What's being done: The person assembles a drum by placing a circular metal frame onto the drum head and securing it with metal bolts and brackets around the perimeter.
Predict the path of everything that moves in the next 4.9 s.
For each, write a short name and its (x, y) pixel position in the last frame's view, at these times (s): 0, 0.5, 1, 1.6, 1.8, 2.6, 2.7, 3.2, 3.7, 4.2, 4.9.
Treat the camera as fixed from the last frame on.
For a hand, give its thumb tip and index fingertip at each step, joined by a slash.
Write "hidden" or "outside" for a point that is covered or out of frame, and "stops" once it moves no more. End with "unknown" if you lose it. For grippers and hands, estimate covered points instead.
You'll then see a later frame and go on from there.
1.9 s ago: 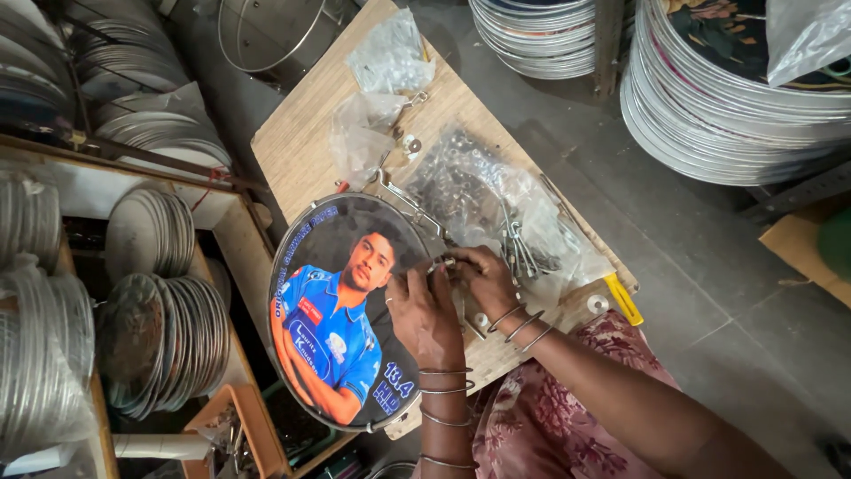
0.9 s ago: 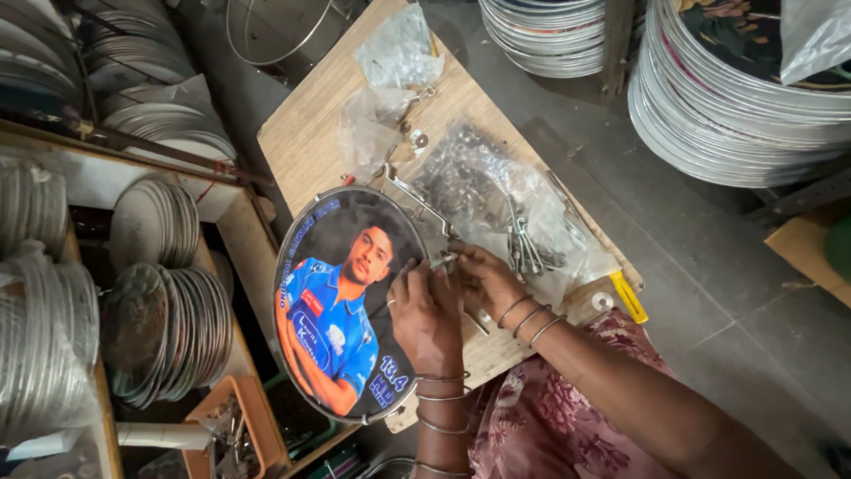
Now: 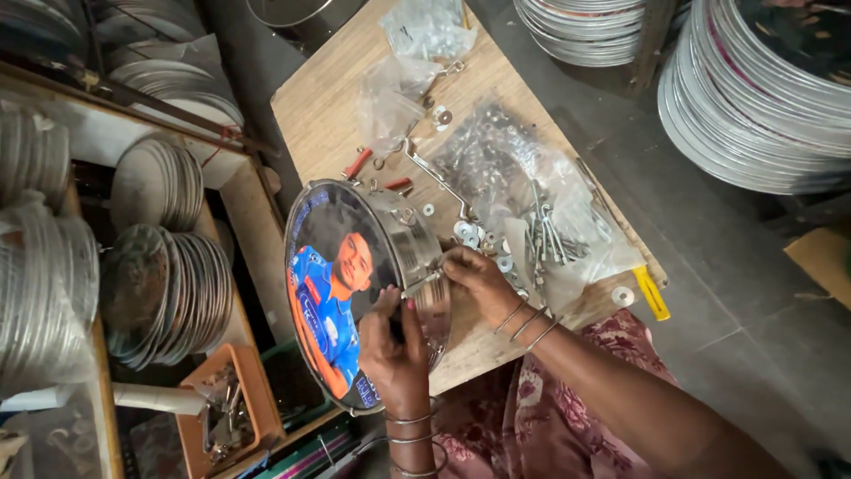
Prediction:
left hand: (406, 303)/(394, 291) (409, 300)/(397, 285) (413, 297)/(402, 284) (407, 296)/(395, 285) (406, 296)/(392, 284) (406, 293)/(392, 278) (405, 293)/(390, 278) (406, 293)/(390, 270) stops
right hand: (447, 266)/(442, 266) (452, 249)/(441, 236) (457, 260)/(449, 242) (453, 256)/(446, 257) (447, 264)/(439, 256) (449, 264)/(440, 258) (449, 262)/(440, 258) (453, 259)/(445, 258) (441, 277)/(441, 256) stops

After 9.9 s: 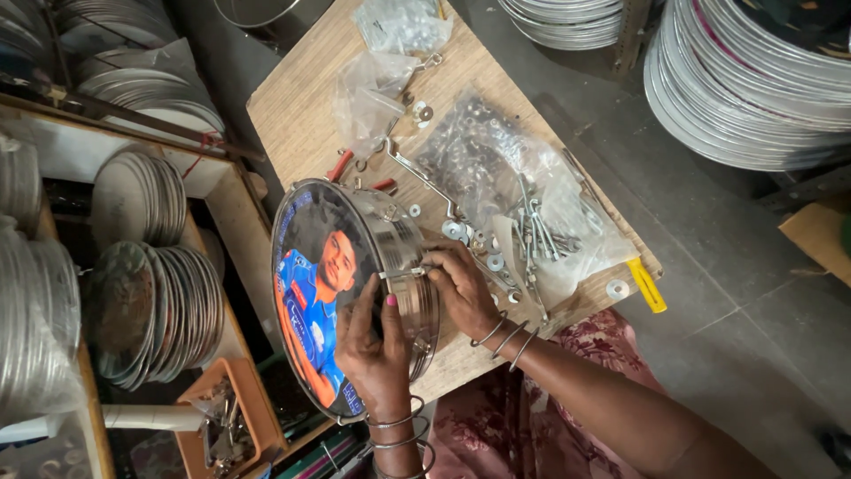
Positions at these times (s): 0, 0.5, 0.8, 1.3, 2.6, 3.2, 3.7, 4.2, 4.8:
steel drum with printed portrait head: (354, 298) (354, 297) (354, 297) (352, 300) (354, 267) (393, 294) (397, 337) (439, 303) (409, 340)
metal hook bolt: (403, 273) (402, 273) (403, 273) (406, 277) hidden outside stops
left hand: (390, 298)/(371, 276) (392, 300)/(371, 277) (392, 300)/(371, 275) (393, 304)/(376, 279) (436, 308)/(427, 299) (399, 386)/(378, 378) (328, 455)/(356, 427) (334, 407)/(359, 380) outside/(265, 419)
right hand: (430, 271)/(424, 264) (429, 278)/(430, 258) (433, 274)/(429, 261) (435, 269)/(430, 263) (396, 288)/(397, 277) (395, 307)/(396, 295) (470, 249)/(471, 239) (535, 232)/(528, 224) (505, 251)/(503, 247)

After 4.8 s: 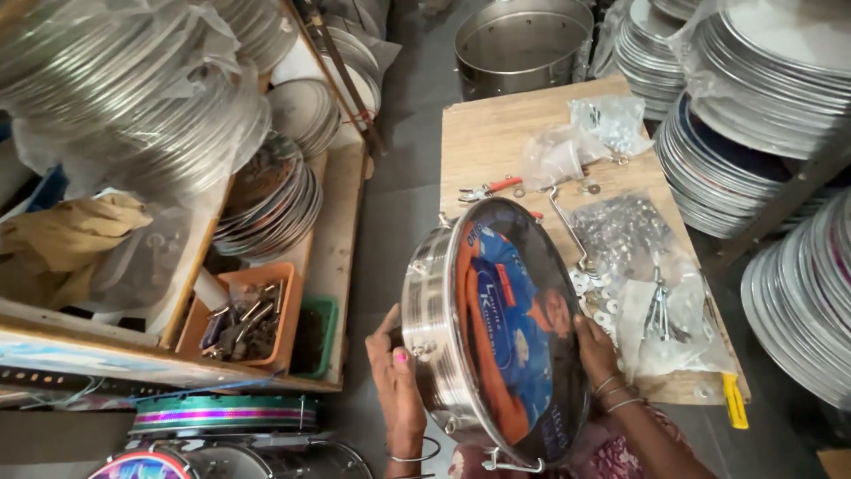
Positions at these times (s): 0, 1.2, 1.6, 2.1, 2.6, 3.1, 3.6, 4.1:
steel drum with printed portrait head: (495, 333) (507, 344) (513, 350) (525, 356) (532, 339) (501, 269) (504, 282) (501, 311)
left hand: (403, 346)/(396, 309) (507, 359)/(430, 282) (488, 392)/(435, 301) (484, 395)/(447, 302) (476, 353)/(469, 329) (456, 303)/(460, 280) (469, 319)/(464, 299) (458, 304)/(468, 282)
right hand: (579, 319)/(571, 318) (506, 295)/(515, 245) (519, 269)/(510, 240) (537, 272)/(533, 249) (544, 268)/(548, 247) (548, 237)/(558, 217) (551, 274)/(556, 258) (525, 297)/(538, 285)

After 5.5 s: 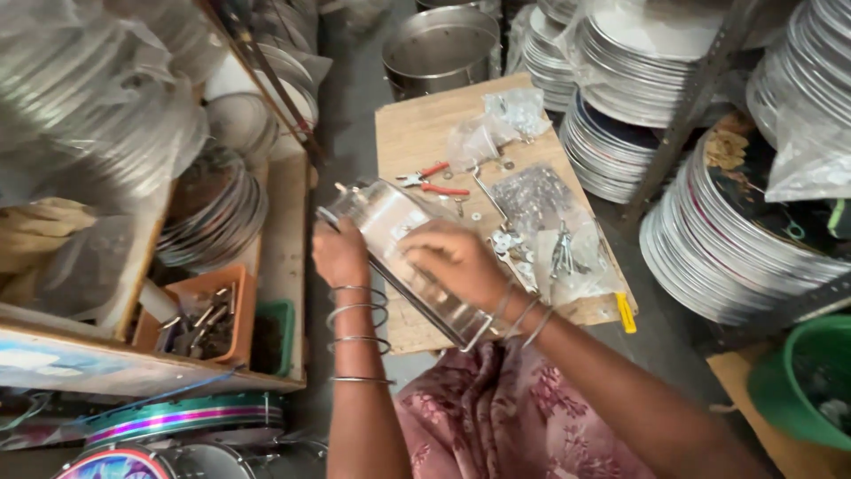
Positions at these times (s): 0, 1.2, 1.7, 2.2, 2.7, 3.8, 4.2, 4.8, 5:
steel drum with printed portrait head: (410, 263) (407, 258) (412, 263) (421, 270) (421, 276) stops
metal hook bolt: hidden hidden hidden (563, 271) hidden (415, 245) (413, 247) (410, 250) (406, 255)
left hand: (343, 219)/(333, 228) (345, 201)/(336, 198) (345, 206)/(335, 200) (355, 205)/(351, 201) (360, 209)/(358, 206) stops
right hand: (418, 253)/(407, 243) (595, 270)/(590, 265) (565, 275)/(578, 272) (574, 282)/(577, 280) (580, 262)/(589, 260) (441, 233)/(431, 227) (403, 252)/(395, 247) (433, 249)/(427, 237) (426, 255)/(423, 244)

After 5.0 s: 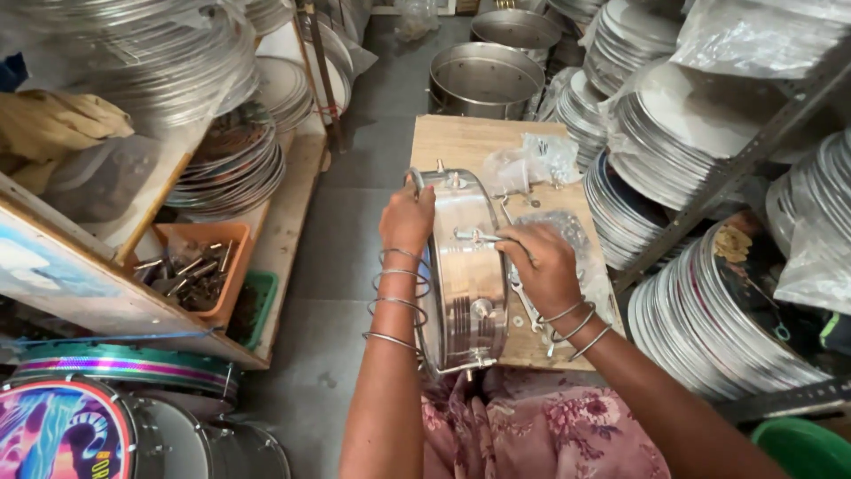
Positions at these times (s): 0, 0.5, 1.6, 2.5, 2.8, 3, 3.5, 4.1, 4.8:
steel drum with printed portrait head: (461, 270) (469, 272) (466, 272) (481, 269) stops
left hand: (430, 186)/(419, 187) (448, 188)/(433, 182) (449, 185)/(436, 196) (444, 187)/(429, 194) stops
right hand: (501, 244)/(501, 232) (506, 244)/(499, 228) (481, 230)/(489, 220) (509, 223)/(506, 218) (503, 220)/(513, 203) (508, 213)/(510, 202) (505, 232)/(503, 223) stops

